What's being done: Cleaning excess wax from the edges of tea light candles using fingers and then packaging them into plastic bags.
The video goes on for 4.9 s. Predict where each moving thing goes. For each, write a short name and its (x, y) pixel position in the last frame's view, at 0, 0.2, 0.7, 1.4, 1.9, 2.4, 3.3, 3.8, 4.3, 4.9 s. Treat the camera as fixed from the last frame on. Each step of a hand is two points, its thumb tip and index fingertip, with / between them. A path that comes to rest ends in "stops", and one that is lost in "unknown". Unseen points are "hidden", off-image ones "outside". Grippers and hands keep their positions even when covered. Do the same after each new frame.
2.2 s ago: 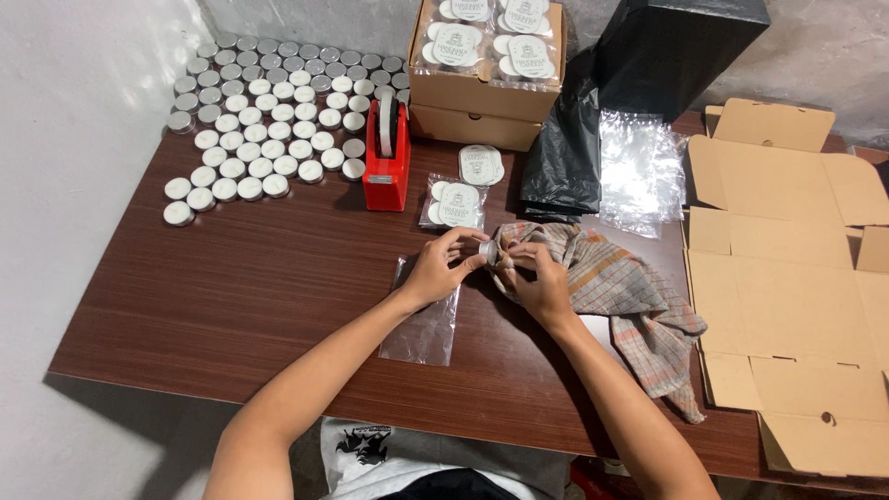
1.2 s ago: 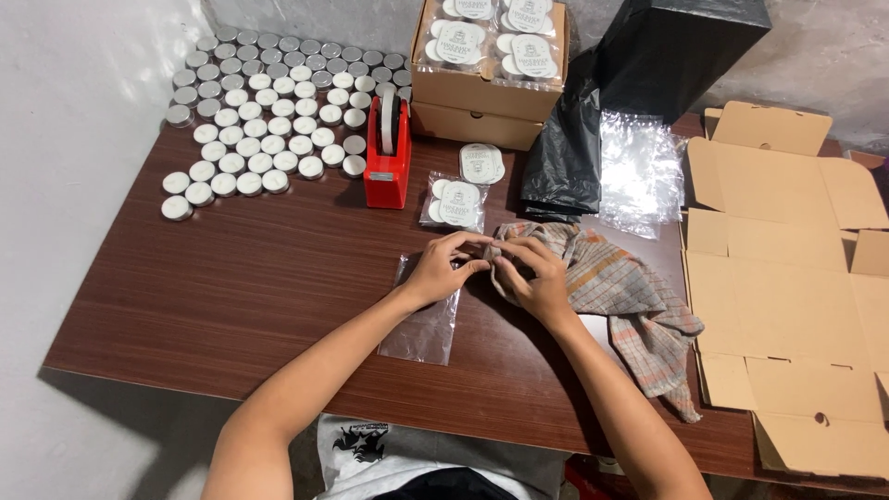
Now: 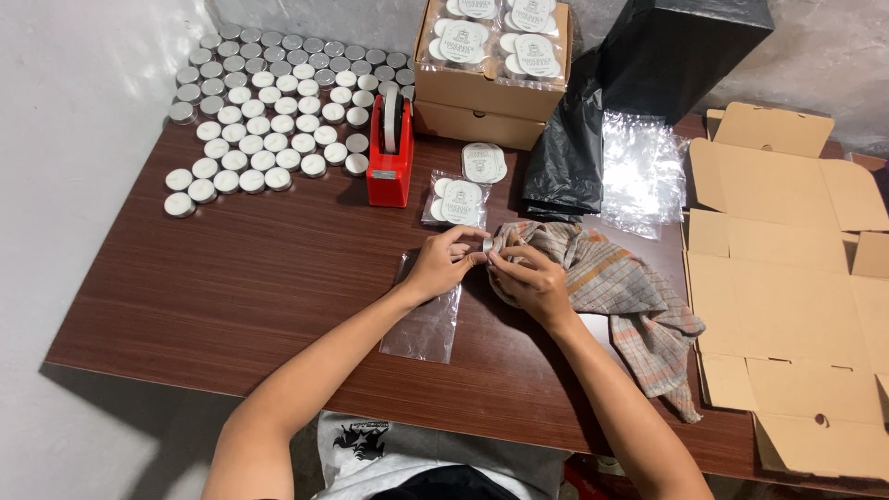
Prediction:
right hand: (492, 262)/(487, 257) (490, 263)/(489, 261) (505, 255)/(499, 248) (508, 248)/(501, 237) (498, 265)/(499, 259) (500, 259)/(498, 253) (502, 250)/(492, 245) (493, 260)/(497, 255) (505, 254)/(502, 247) (504, 251)/(497, 246)

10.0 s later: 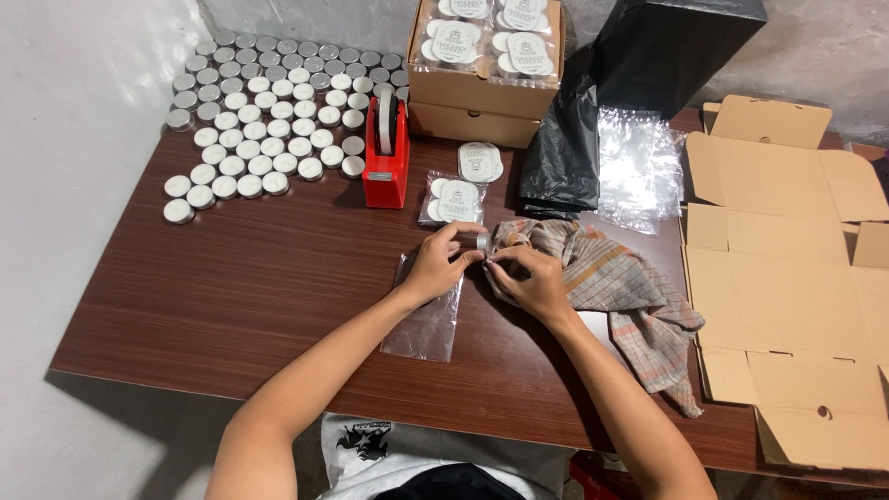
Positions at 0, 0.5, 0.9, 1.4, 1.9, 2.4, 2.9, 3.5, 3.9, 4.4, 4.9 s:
left hand: (488, 252)/(486, 228) (495, 266)/(494, 237) (490, 254)/(489, 231) (484, 247)/(489, 228) (492, 257)/(497, 235) (493, 266)/(494, 232) (491, 268)/(490, 232) (489, 264)/(489, 229) (490, 263)/(487, 230) (493, 266)/(488, 229) (490, 271)/(488, 227)

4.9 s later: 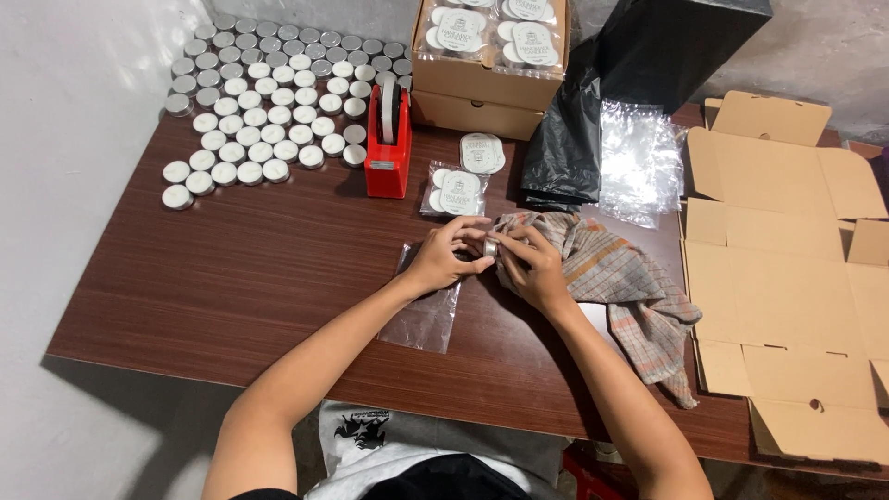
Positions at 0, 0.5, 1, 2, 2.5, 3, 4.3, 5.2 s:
left hand: (492, 261)/(489, 217) (486, 268)/(483, 215) (486, 264)/(483, 214) (489, 255)/(479, 216) (490, 257)/(481, 228) (490, 262)/(476, 237) (494, 258)/(476, 236) (491, 257)/(468, 238)

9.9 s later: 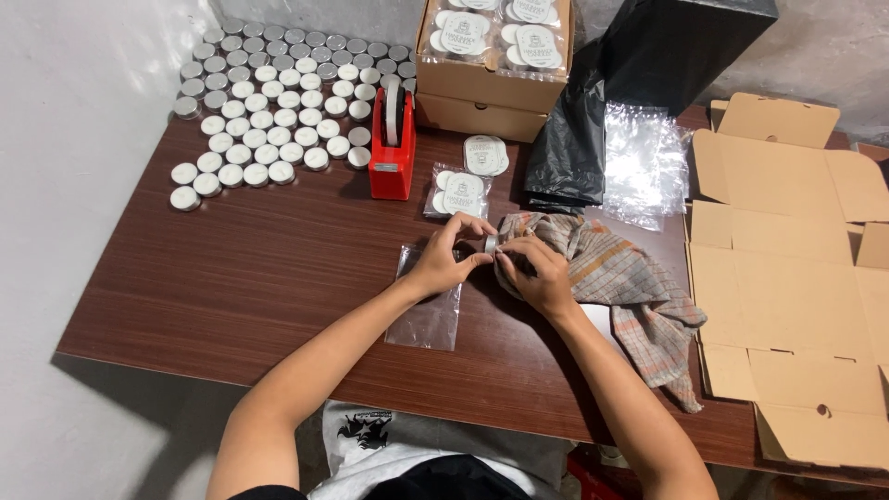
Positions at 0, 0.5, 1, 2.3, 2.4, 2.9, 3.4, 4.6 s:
left hand: (495, 257)/(477, 235) (494, 250)/(476, 232) (497, 256)/(489, 215) (492, 253)/(477, 219) (493, 253)/(478, 219) (497, 257)/(490, 227) (498, 265)/(489, 222) (493, 273)/(491, 217)

